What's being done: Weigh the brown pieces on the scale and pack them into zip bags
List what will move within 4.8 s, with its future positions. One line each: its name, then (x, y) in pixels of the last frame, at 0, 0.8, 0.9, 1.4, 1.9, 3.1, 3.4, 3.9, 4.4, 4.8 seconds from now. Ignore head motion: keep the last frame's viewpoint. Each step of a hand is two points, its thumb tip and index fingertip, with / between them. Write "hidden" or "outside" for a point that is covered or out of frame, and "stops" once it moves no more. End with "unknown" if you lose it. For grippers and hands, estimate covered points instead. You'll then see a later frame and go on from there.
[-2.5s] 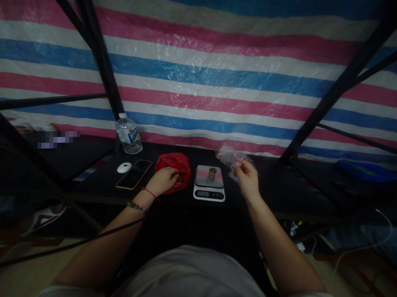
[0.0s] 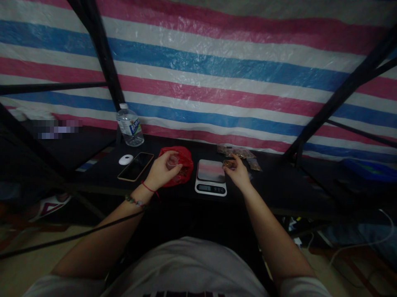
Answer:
clear zip bag: (172, 162) (221, 207) (221, 208) (220, 209) (201, 175) (200, 175) (206, 171) (206, 168) (225, 157) (227, 157)
large brown bark piece: (230, 164) (233, 163) (234, 163) (231, 164) (215, 166) stops
left hand: (181, 164)/(178, 155) (220, 214)/(224, 191) (220, 215)/(225, 191) (221, 215)/(224, 189) (205, 185)/(204, 166) (201, 187)/(197, 159) (196, 173)/(194, 162) (193, 169)/(192, 159) (173, 173)/(176, 176) (182, 178)/(184, 167)
right hand: (225, 167)/(231, 154) (229, 166)/(235, 153) (229, 166)/(236, 153) (227, 167)/(233, 154) (212, 168)/(217, 155) (211, 180)/(205, 182) (215, 175)/(209, 172) (214, 176)/(211, 168) (235, 161)/(232, 158) (236, 162)/(232, 159)

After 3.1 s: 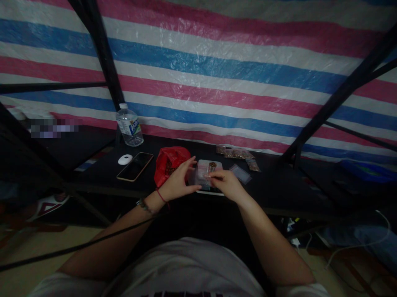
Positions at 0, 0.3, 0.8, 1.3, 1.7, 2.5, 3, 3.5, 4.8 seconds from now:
clear zip bag: (199, 176) (205, 171) (205, 169) (224, 157) (226, 158) (232, 155) (235, 155) (238, 154) (239, 154)
left hand: (200, 188)/(197, 160) (195, 174)/(193, 163) (192, 170)/(191, 160) (173, 173)/(175, 176) (181, 178)/(184, 168) (178, 168)/(181, 168) (181, 170)/(185, 170) (215, 164)/(216, 164) (216, 166)/(219, 165)
right hand: (210, 181)/(204, 182) (214, 176)/(208, 173) (213, 177)/(210, 168) (234, 162)/(230, 159) (235, 163)/(231, 159) (243, 162)/(238, 159) (244, 160)/(240, 158) (247, 160)/(244, 156) (248, 159)/(245, 156)

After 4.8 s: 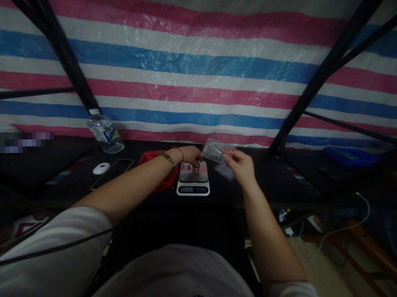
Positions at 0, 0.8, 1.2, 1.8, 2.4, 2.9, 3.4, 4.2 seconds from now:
left hand: (197, 167)/(201, 165) (187, 166)/(193, 164) unknown

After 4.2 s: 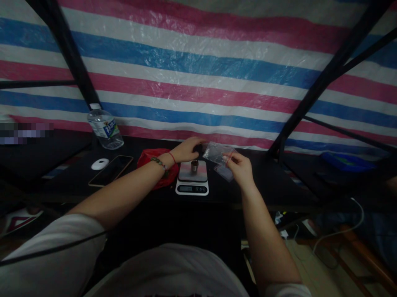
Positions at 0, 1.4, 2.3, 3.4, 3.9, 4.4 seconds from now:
left hand: (199, 155)/(208, 145) (178, 178)/(179, 179) (152, 171)/(151, 176) (146, 188)/(158, 184) (153, 184)/(156, 183) (153, 183)/(156, 184)
right hand: (224, 158)/(222, 155) (213, 170)/(212, 168) (202, 170)/(201, 169) (155, 178)/(153, 178) (158, 173)/(154, 174) (163, 168)/(158, 169)

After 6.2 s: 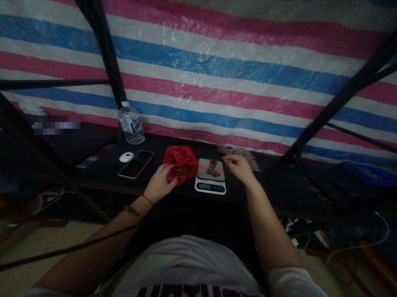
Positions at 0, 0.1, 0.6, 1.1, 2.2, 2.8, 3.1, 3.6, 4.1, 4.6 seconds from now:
clear zip bag: hidden hidden hidden hidden (204, 173) (198, 183) (196, 180) (191, 172) stops
left hand: (176, 177)/(176, 166) (179, 180)/(178, 163) (190, 204)/(200, 184) (203, 183)/(215, 166) (196, 174)/(196, 166) (201, 192)/(203, 175) (199, 188)/(200, 171) (198, 180)/(194, 168) stops
right hand: (226, 162)/(221, 160) (220, 168)/(213, 165) (190, 198)/(187, 199) (203, 184)/(198, 178) (211, 180)/(205, 172) (199, 186)/(197, 179) (201, 179)/(198, 173) (211, 167)/(213, 160) (206, 166)/(206, 156) (200, 180)/(202, 169)

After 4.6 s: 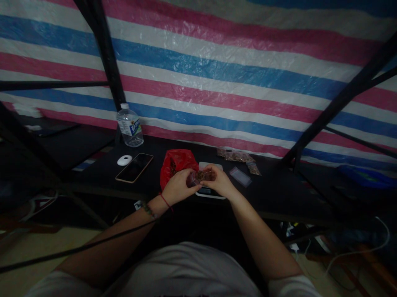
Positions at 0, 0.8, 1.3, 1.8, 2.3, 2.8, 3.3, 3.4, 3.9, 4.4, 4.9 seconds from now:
clear zip bag: (194, 179) (202, 180) (212, 171) (223, 175) (218, 175) (215, 172) (223, 170) (224, 169) (219, 167) (218, 171) (218, 171)
small brown pieces: (214, 177) (214, 177) (214, 177) (214, 177) (213, 176) (212, 166) (213, 175) stops
left hand: (200, 186)/(196, 174) (203, 189)/(201, 177) (203, 177)/(203, 169) (209, 181)/(206, 176) (212, 177)/(211, 177) (212, 168)/(214, 167) (213, 181)/(212, 174) (212, 177)/(210, 171) (213, 174)/(214, 170) stops
right hand: (200, 184)/(203, 172) (204, 184)/(201, 168) (222, 174)/(220, 165) (227, 179)/(223, 171) (218, 180)/(215, 174) (218, 175)/(217, 168) (226, 173)/(225, 165) (227, 172)/(226, 165) (223, 170)/(220, 163) (223, 175)/(219, 169) (222, 176)/(219, 173)

